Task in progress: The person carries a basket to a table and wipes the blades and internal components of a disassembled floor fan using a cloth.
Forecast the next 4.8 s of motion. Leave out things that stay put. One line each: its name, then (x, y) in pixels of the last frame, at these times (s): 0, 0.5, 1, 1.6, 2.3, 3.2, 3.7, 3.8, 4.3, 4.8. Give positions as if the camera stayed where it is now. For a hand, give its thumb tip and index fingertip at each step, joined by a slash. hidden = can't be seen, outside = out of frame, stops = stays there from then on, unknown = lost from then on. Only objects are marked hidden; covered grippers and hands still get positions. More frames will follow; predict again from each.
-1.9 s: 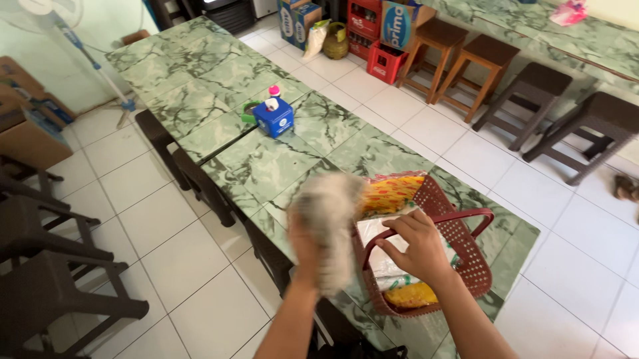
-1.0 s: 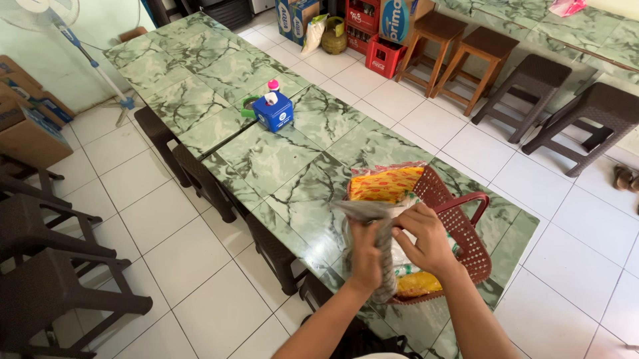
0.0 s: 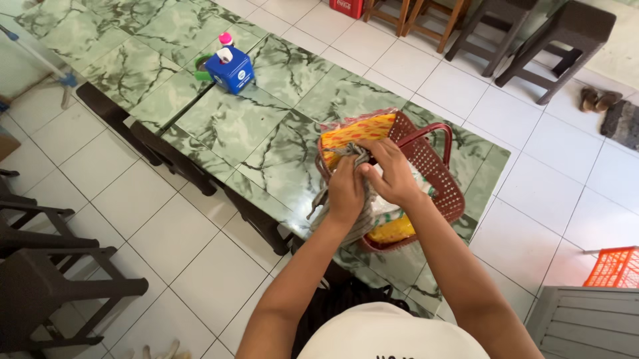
maroon plastic basket: (391, 182) (394, 184) (412, 184) (397, 170) (391, 157) (389, 161) (388, 163) (385, 162) (392, 163) (382, 165)
gray checkered cloth: (349, 179) (328, 211) (357, 264) (477, 237) (464, 205) (427, 246) (413, 246) (404, 249) (400, 267) (429, 232)
left hand: (359, 166)/(359, 158) (325, 221)/(320, 215) (350, 261)/(344, 256) (409, 221)/(401, 208) (410, 217)/(391, 225) (417, 222)/(401, 225) (420, 221)/(403, 226) (419, 221)/(401, 226) (424, 223)/(406, 224) (438, 264)/(414, 214)
right hand: (361, 165)/(358, 142) (348, 180)/(347, 162) (373, 195)/(371, 164) (480, 207)/(488, 192) (483, 204)/(487, 193) (416, 220)/(416, 218) (439, 192)/(441, 190) (424, 210)/(428, 204) (413, 225)/(402, 223) (447, 206)/(428, 190)

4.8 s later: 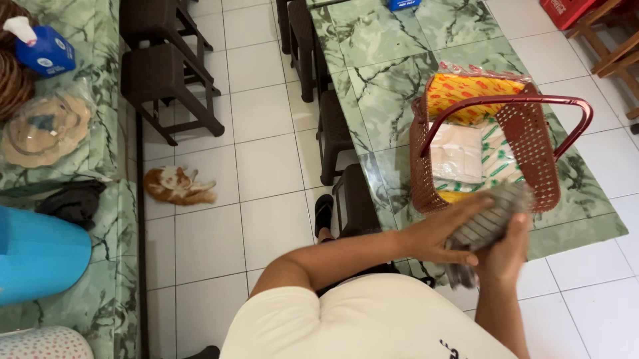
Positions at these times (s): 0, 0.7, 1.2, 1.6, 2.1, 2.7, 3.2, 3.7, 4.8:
maroon plastic basket: (483, 145) (447, 142) (447, 140) (446, 146) (453, 141) (449, 149) (448, 148) (457, 139) (463, 155)
gray checkered cloth: (486, 225) (387, 217) (366, 202) (384, 195) (380, 190) (388, 193) (384, 191) (391, 193) (436, 227)
left hand: (476, 252)/(486, 198) (392, 176)/(390, 172) (393, 200)/(384, 187) (387, 170)/(385, 161) (392, 189)/(385, 176) (400, 195)/(396, 182) (391, 163)/(379, 159) (394, 175)/(396, 177) (434, 216)/(430, 209)
right hand: (521, 216)/(512, 194) (406, 200)/(413, 203) (395, 195)/(406, 196) (393, 197)/(409, 198) (396, 191)/(411, 194) (408, 185)/(419, 198) (410, 184)/(422, 195) (408, 188)/(419, 198) (442, 218)/(468, 218)

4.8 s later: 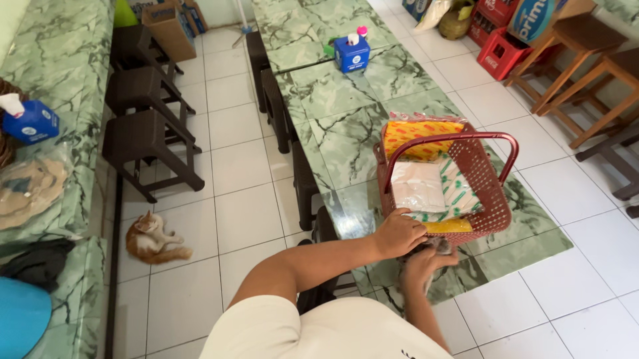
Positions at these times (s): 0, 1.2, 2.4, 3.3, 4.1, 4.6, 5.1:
maroon plastic basket: (442, 182) (433, 180) (380, 168) (441, 195) (478, 206) stops
gray checkered cloth: (427, 254) (456, 281) (414, 267) (444, 271) (454, 284) (445, 292) (460, 298)
left hand: (425, 241)/(420, 236) (419, 248)/(414, 242) (405, 246)/(402, 219) (436, 263)/(419, 258) (443, 269)/(431, 262) (459, 260)/(446, 252) (449, 231)/(429, 227)
right hand: (432, 245)/(456, 242) (454, 253)/(460, 253) (394, 242)/(400, 235) (449, 275)/(453, 263) (515, 270)/(515, 263) (500, 265)/(509, 261) (492, 280)/(491, 280)

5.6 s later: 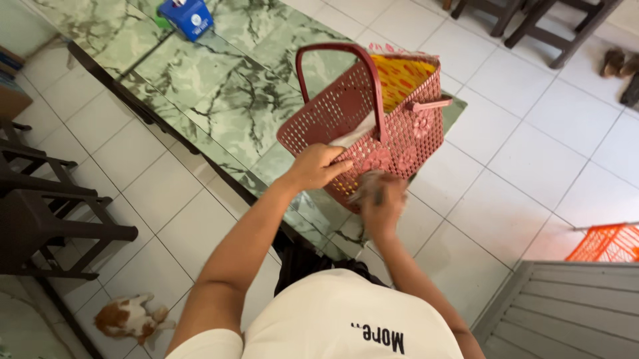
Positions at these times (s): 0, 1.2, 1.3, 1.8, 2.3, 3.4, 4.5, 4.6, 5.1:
maroon plastic basket: (364, 128) (380, 145) (379, 147) (381, 139) (385, 127) (371, 115) (371, 150) (374, 163) (385, 189)
gray checkered cloth: (369, 189) (434, 186) (435, 180) (408, 199) (402, 192) (396, 213) (383, 252) (391, 254) (391, 306)
left hand: (352, 164)/(333, 164) (357, 180)/(350, 175) (359, 179)/(350, 175) (361, 186)/(341, 183) (363, 190)/(351, 183) (388, 179)/(377, 182) (411, 223)/(411, 195) (400, 242)/(411, 221) (325, 241)/(329, 227)
right hand: (371, 182)/(376, 180) (469, 140)/(470, 145) (461, 141)/(465, 148) (441, 156)/(446, 153) (422, 163)/(437, 158) (383, 185)/(393, 179) (401, 221)/(402, 215) (407, 237)/(408, 231) (398, 283)/(405, 284)

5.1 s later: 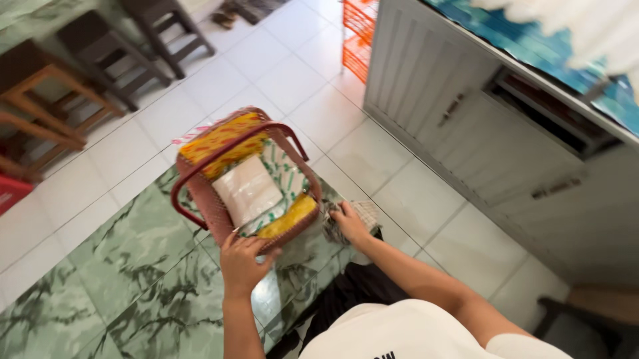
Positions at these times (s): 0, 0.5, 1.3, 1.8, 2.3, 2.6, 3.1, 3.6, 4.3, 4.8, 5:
maroon plastic basket: (248, 182) (243, 196) (242, 210) (243, 207) (243, 189) (267, 162) (256, 184) (222, 204) (189, 216) (199, 207) (201, 210)
gray checkered cloth: (349, 221) (339, 225) (322, 246) (318, 280) (275, 270) (252, 273) (235, 272) (187, 250) (134, 219) (147, 209) (161, 186)
left hand: (277, 248)/(266, 243) (297, 247)/(296, 240) (303, 246)/(298, 242) (311, 247)/(295, 223) (271, 263)/(240, 250) (239, 271)/(228, 260) (223, 269)/(210, 265) (152, 240)/(157, 236) (131, 227)/(115, 220) (151, 218)/(135, 207) (158, 194)/(144, 178)
right hand: (333, 211)/(334, 207) (320, 209)/(327, 204) (325, 199)/(320, 194) (310, 251)/(304, 252) (268, 251)/(258, 240) (287, 224)/(299, 209) (255, 235)/(277, 225) (250, 263)/(263, 252) (185, 206)/(168, 192) (163, 171)/(169, 175) (172, 168)/(178, 174)

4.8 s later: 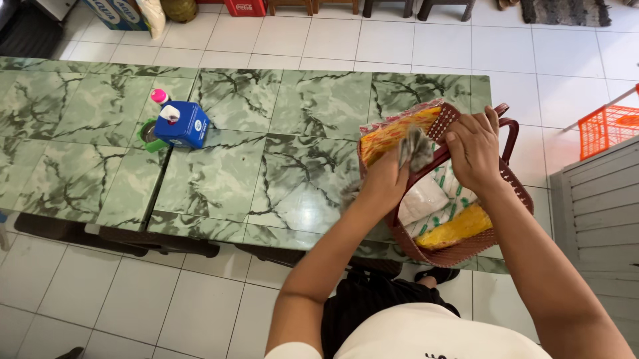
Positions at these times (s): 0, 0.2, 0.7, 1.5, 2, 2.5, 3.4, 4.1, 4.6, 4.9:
maroon plastic basket: (444, 184) (440, 187) (445, 188) (451, 197) (434, 208) (408, 213) (370, 225) outside outside outside
gray checkered cloth: (411, 152) (441, 144) (415, 176) (417, 176) (369, 203) (308, 201) (319, 338) outside outside outside
left hand: (408, 161)/(404, 141) (432, 149)/(435, 127) (409, 188)/(416, 157) (408, 190)/(417, 159) (419, 159)/(417, 136) (308, 205)/(302, 203) (299, 356)/(300, 341) outside outside outside
right hand: (453, 134)/(449, 138) (457, 135)/(453, 143) (453, 130)/(451, 141) (449, 134)/(438, 140) (426, 142)/(421, 134) (398, 175)/(394, 154) (357, 186)/(357, 166) outside outside outside

